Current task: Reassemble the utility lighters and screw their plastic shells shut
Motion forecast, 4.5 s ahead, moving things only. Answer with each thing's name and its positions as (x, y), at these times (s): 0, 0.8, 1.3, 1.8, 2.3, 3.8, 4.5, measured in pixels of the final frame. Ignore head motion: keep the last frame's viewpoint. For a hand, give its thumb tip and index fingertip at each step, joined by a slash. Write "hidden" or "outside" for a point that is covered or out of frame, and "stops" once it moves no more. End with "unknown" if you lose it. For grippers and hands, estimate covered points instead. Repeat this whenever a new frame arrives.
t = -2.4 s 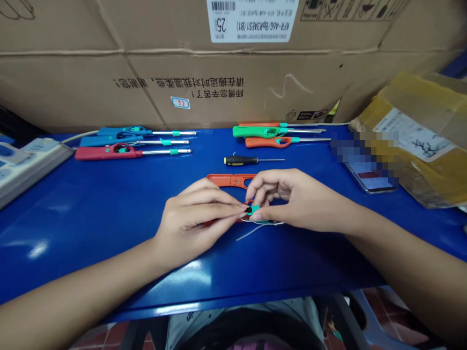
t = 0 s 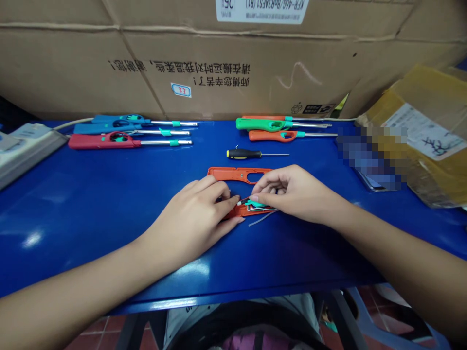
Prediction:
open orange lighter body with metal nozzle: (247, 210) (248, 208) (249, 207) (251, 207) (252, 207) (257, 213) (255, 210)
left hand: (241, 217)/(235, 208) (241, 215)/(243, 201) (244, 214)/(245, 203) (243, 214)/(248, 204) (243, 216)/(249, 207) (246, 220)/(256, 208) (246, 211)/(250, 209)
right hand: (251, 199)/(253, 200) (253, 197)/(257, 201) (255, 196)/(258, 203) (277, 206)/(272, 213) (273, 205)/(277, 214) (280, 224)/(277, 212) (274, 213)/(275, 213)

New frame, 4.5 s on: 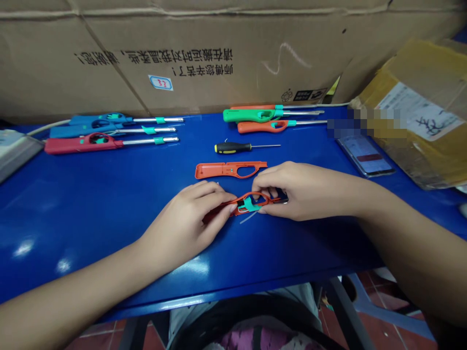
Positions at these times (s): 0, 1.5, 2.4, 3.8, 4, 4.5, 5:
green plastic trigger: (250, 204) (245, 197) stops
left hand: (236, 208)/(240, 205) (233, 210)/(238, 197) (232, 209)/(242, 197) (233, 206)/(243, 191) (233, 207)/(242, 192) (234, 210)/(242, 196) (240, 214)/(242, 208)
right hand: (265, 207)/(266, 207) (283, 192)/(290, 195) (283, 194)/(293, 201) (270, 198)/(273, 192) (264, 201)/(273, 193) (258, 199)/(268, 195) (258, 200)/(265, 202)

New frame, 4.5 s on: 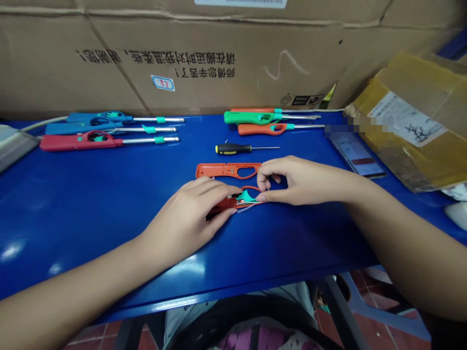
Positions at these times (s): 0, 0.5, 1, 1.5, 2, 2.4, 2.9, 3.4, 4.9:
green plastic trigger: (246, 197) (245, 197) (245, 199) (244, 200) (244, 200) (243, 201) (244, 200) (245, 203) (252, 206)
left hand: (235, 209)/(242, 196) (241, 213)/(242, 208) (236, 208)/(236, 204) (234, 209)/(236, 206) (238, 212)/(241, 211) (238, 212)/(240, 211) (235, 217)/(242, 207) (239, 214)/(241, 203) (199, 189)/(200, 187)
right hand: (258, 199)/(267, 195) (258, 200)/(264, 202) (259, 201)/(261, 202) (259, 201)/(258, 208) (259, 200)/(259, 209) (255, 202)/(258, 210) (254, 203)/(258, 209) (250, 205)/(246, 210) (247, 212)/(241, 216)

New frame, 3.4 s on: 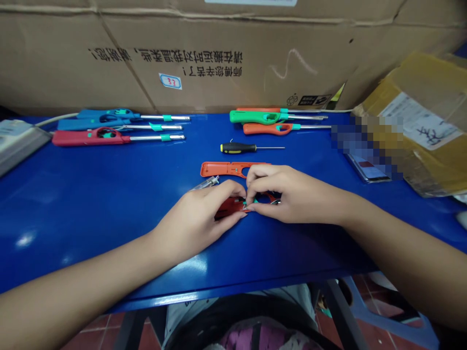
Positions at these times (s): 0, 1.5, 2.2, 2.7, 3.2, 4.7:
clear fuel tank with white valve: (207, 184) (203, 186) (217, 184) (222, 201) (223, 201) (224, 209)
left hand: (243, 213)/(245, 202) (204, 187)/(205, 185) (216, 187)/(221, 183) (221, 207)/(226, 204) (228, 208)/(233, 203) (225, 212)/(234, 209)

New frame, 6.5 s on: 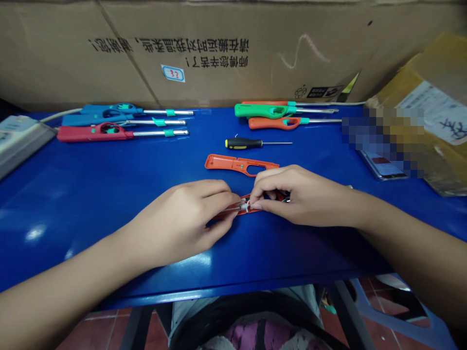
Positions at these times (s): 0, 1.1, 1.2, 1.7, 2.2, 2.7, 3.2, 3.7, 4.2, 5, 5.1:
left hand: (236, 214)/(243, 210) (235, 210)/(242, 206) (235, 210)/(243, 206) (237, 209)/(244, 204) (235, 209)/(243, 204) (238, 209)/(248, 201) (239, 209)/(248, 200) (240, 209)/(249, 200) (239, 211)/(249, 203) (240, 209)/(247, 201) (241, 209)/(246, 200)
right hand: (260, 204)/(255, 213) (261, 202)/(259, 209) (260, 202)/(258, 211) (262, 204)/(259, 212) (260, 203)/(253, 207) (259, 203)/(254, 206) (259, 198)/(260, 205) (258, 201)/(258, 209) (254, 199)/(259, 207) (254, 198)/(251, 191) (252, 206)/(246, 193)

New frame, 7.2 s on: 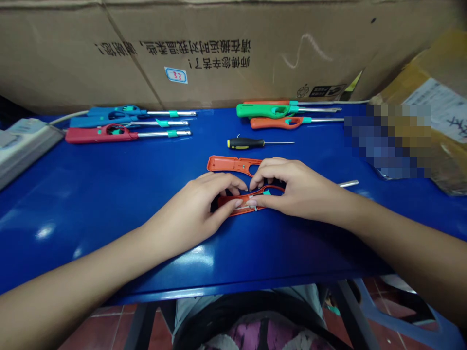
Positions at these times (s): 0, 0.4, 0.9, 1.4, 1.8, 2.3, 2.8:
green plastic trigger: (266, 194) (269, 196) (261, 192) (253, 192) stops
left hand: (241, 202)/(246, 195) (246, 214)/(256, 207) (240, 208)/(252, 198) (241, 211)/(256, 202) (240, 212)/(254, 204) (243, 210)/(254, 204) (242, 207)/(254, 202)
right hand: (251, 201)/(252, 193) (274, 188)/(279, 189) (275, 195)/(277, 194) (272, 196)/(273, 197) (281, 193)/(269, 197) (276, 195)/(279, 188) (280, 192)/(283, 194)

